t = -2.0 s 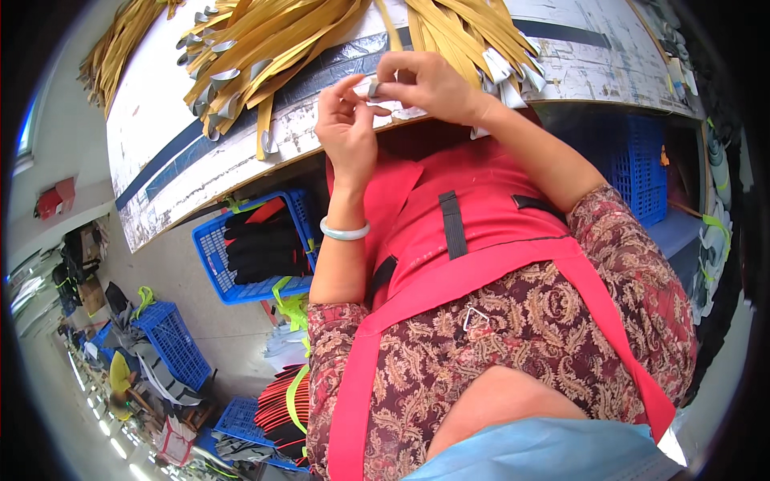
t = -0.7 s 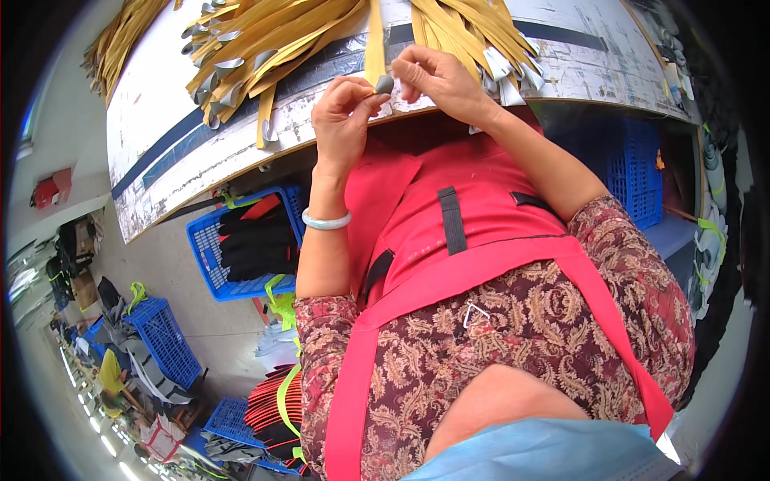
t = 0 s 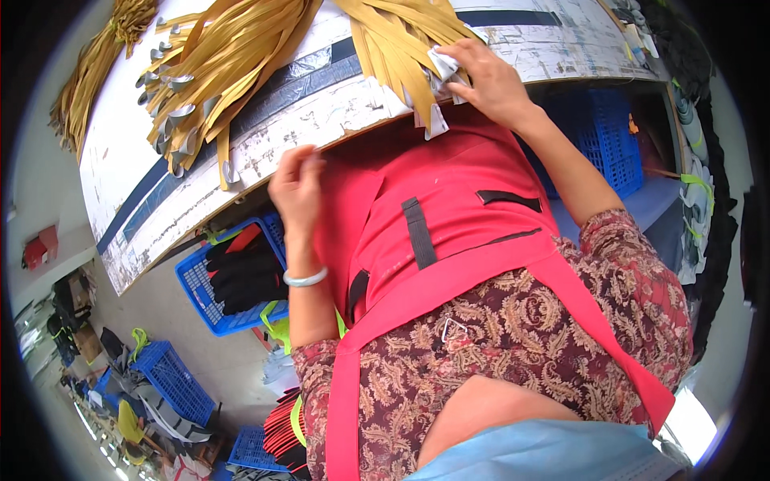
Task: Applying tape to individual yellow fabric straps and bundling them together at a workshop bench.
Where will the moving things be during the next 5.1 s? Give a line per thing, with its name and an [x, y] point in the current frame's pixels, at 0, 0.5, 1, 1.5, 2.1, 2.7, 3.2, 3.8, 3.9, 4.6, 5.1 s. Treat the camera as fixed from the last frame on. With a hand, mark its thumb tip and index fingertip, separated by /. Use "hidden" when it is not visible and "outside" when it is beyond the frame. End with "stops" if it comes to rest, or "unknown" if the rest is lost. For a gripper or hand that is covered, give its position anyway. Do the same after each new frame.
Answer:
yellow strap with grey tip: [421, 36] [313, 25] [293, 4] [305, 1] [320, 52] hidden hidden hidden hidden hidden hidden
yellow strap with grey tip: hidden hidden hidden hidden hidden [405, 85] [354, 91] [344, 75] [333, 70] [310, 89] hidden
left hand: [313, 156]/[315, 151] [366, 109]/[360, 99] [329, 99]/[327, 92] [321, 89]/[317, 101] [335, 117]/[329, 118] [352, 155]/[355, 148] [376, 158]/[368, 140] [342, 139]/[334, 138] [338, 135]/[335, 137] [298, 150]/[299, 155] [345, 152]/[345, 145]
right hand: [450, 70]/[453, 56] [379, 106]/[384, 97] [348, 98]/[343, 91] [336, 83]/[348, 79] [341, 94]/[351, 104] [434, 140]/[431, 134] [383, 148]/[390, 145] [347, 138]/[355, 136] [342, 128]/[347, 121] [371, 107]/[378, 111] [434, 130]/[434, 119]

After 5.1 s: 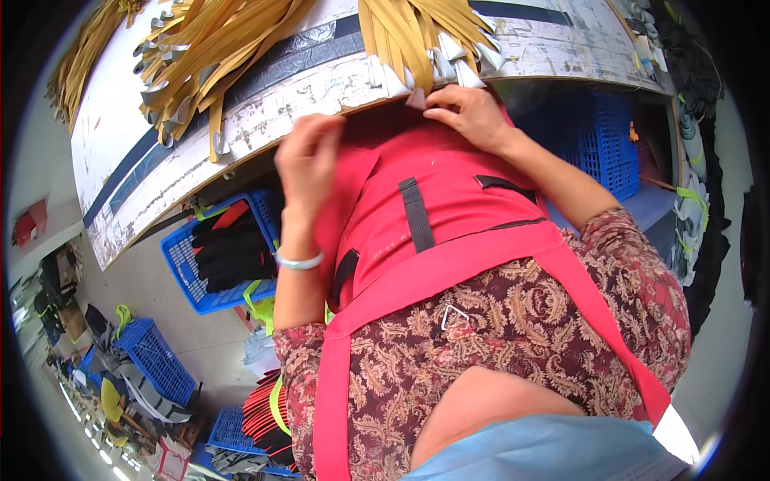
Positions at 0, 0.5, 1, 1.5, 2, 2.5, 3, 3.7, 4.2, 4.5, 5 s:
yellow strap with grey tip: [409, 51] [358, 46] [337, 47] [327, 42] [344, 39] [208, 70] hidden hidden hidden hidden hidden
yellow strap with grey tip: hidden hidden hidden hidden hidden hidden [386, 42] [375, 41] [345, 45] [338, 37] [333, 31]
left hand: [336, 128]/[337, 121] [386, 114]/[391, 102] [350, 111]/[346, 103] [335, 110]/[321, 105] [327, 107]/[322, 93] [175, 146]/[170, 140] [378, 91]/[386, 79] [384, 109]/[395, 98] [357, 95]/[356, 88] [338, 88]/[336, 77] [335, 89]/[327, 76]
right hand: [430, 113]/[430, 102] [421, 99]/[413, 99] [365, 100]/[363, 97] [343, 100]/[351, 96] [344, 90]/[340, 88] [395, 113]/[408, 115] [402, 98]/[405, 90] [388, 75]/[384, 71] [374, 86]/[363, 79] [355, 95]/[347, 84] [345, 86]/[351, 82]

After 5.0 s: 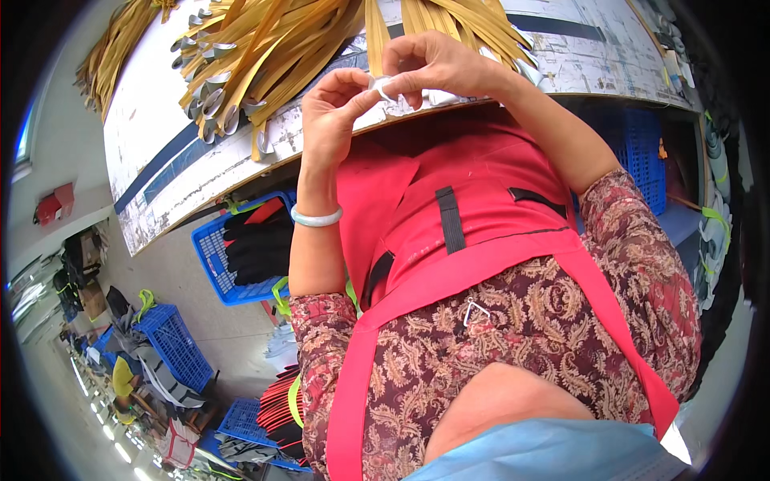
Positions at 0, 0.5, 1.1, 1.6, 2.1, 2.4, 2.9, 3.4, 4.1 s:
yellow strap with grey tip: [377, 38] [372, 32] [344, 47] [291, 63] hidden hidden hidden hidden hidden
yellow strap with grey tip: hidden hidden hidden hidden [427, 47] [392, 36] [376, 46] [378, 52] [368, 50]
left hand: [378, 93]/[370, 81] [361, 86]/[352, 61] [335, 99]/[331, 107] [256, 106]/[261, 104] [421, 96]/[426, 83] [413, 75]/[408, 67] [378, 77]/[371, 72] [383, 88]/[377, 83] [369, 83]/[364, 77]
right hand: [387, 91]/[393, 87] [379, 62]/[372, 61] [449, 19]/[441, 31] [414, 31]/[409, 43] [442, 97]/[450, 89] [436, 69]/[435, 71] [445, 109]/[431, 79] [459, 116]/[424, 92] [445, 107]/[422, 80]

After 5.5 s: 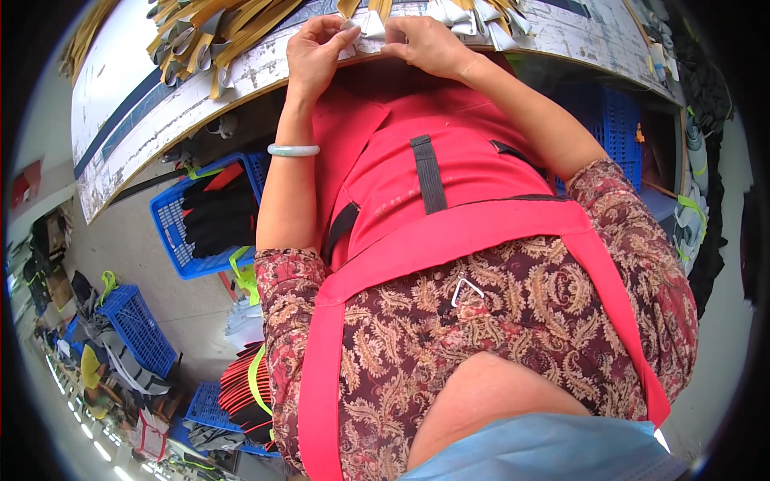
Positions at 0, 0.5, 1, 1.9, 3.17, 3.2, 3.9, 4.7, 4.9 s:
yellow strap with grey tip: [348, 10] [343, 7] [345, 4] [347, 11] [359, 15] [358, 17] outside hidden hidden
yellow strap with grey tip: [379, 12] [379, 12] [379, 12] [379, 12] [379, 12] [379, 12] [379, 12] [379, 12] outside
left hand: [355, 29]/[348, 24] [350, 28]/[345, 22] [336, 21]/[337, 17] [331, 17]/[334, 16] [319, 11]/[330, 8] [317, 15]/[329, 11] [320, 15]/outside [148, 74]/[146, 70] [354, 54]/[386, 34]
right hand: [381, 49]/[391, 42] [391, 34]/[401, 39] [320, 163]/[332, 167] [386, 73]/[380, 60] [359, 2]/[356, 7] [362, 4]/[358, 9] [360, 7]/[360, 0] [397, 14]/[406, 18] [395, 42]/[400, 39]

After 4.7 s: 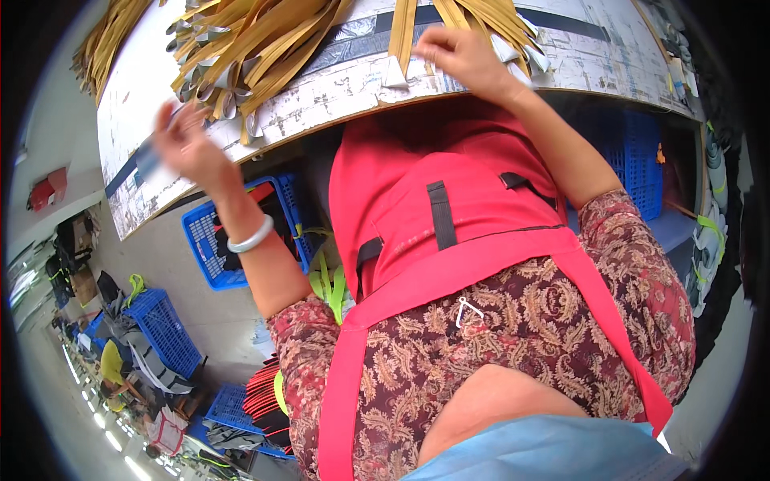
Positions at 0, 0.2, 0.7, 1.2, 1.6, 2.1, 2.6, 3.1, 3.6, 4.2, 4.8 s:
yellow strap with grey tip: [402, 34] [404, 29] [384, 13] [383, 26] [382, 16] [378, 22] [263, 6] hidden hidden hidden hidden
yellow strap with grey tip: hidden hidden hidden hidden hidden hidden hidden [426, 13] outside outside [368, 5]
left hand: [190, 104]/[188, 100] [379, 90]/[408, 71] [390, 76]/[393, 68] [384, 82]/[382, 73] [381, 71]/[375, 61] [376, 70]/[379, 55] [211, 87]/[201, 81] [426, 63]/[435, 41] [419, 62]/[412, 51] [379, 55]/[374, 46] [366, 50]/[365, 39]
right hand: [416, 50]/[425, 53] [417, 77]/[421, 73] [416, 67]/[417, 68] [389, 68]/[383, 65] [395, 68]/[397, 67] [388, 55]/[385, 53] [424, 61]/[436, 68] [446, 65]/[446, 59] [425, 52]/[421, 50] [386, 46]/[383, 46] [379, 45]/[373, 33]

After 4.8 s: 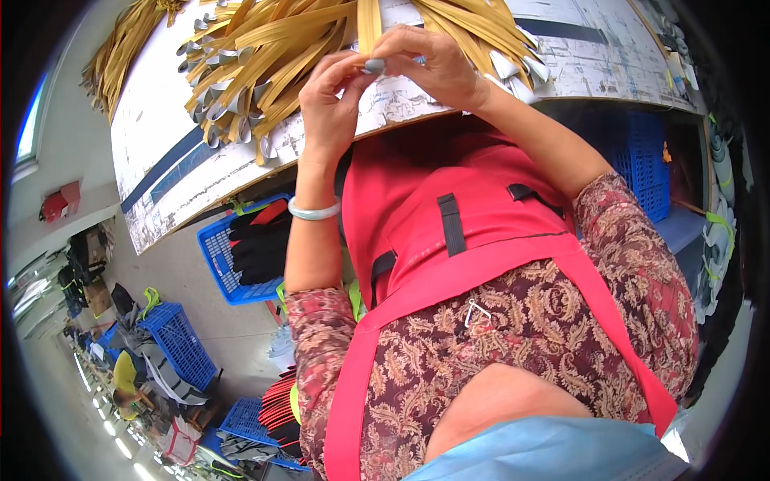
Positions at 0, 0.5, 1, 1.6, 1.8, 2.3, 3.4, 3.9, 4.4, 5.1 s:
yellow strap with grey tip: [369, 28] [354, 41] [334, 50] [334, 50] [334, 50] [334, 50] hidden hidden hidden hidden
yellow strap with grey tip: hidden hidden [429, 53] [402, 25] [395, 30] [395, 28] [343, 60] stops
yellow strap with grey tip: hidden hidden hidden hidden hidden hidden [440, 60] [407, 50] [396, 46] [395, 30]
left hand: [371, 70]/[369, 60] [354, 84]/[350, 91] [415, 102]/[430, 91] [400, 92]/[400, 81] [390, 94]/[389, 84] [391, 92]/[384, 77] [399, 117]/[400, 107] [437, 114]/[437, 111] [393, 96]/[392, 91] [385, 90]/[394, 98]
right hand: [382, 66]/[375, 55] [381, 56]/[387, 62] [439, 97]/[445, 92] [412, 80]/[407, 77] [406, 96]/[401, 90] [396, 64]/[400, 62] [469, 109]/[484, 108] [457, 122]/[459, 115] [412, 95]/[404, 85] [391, 77]/[405, 74]

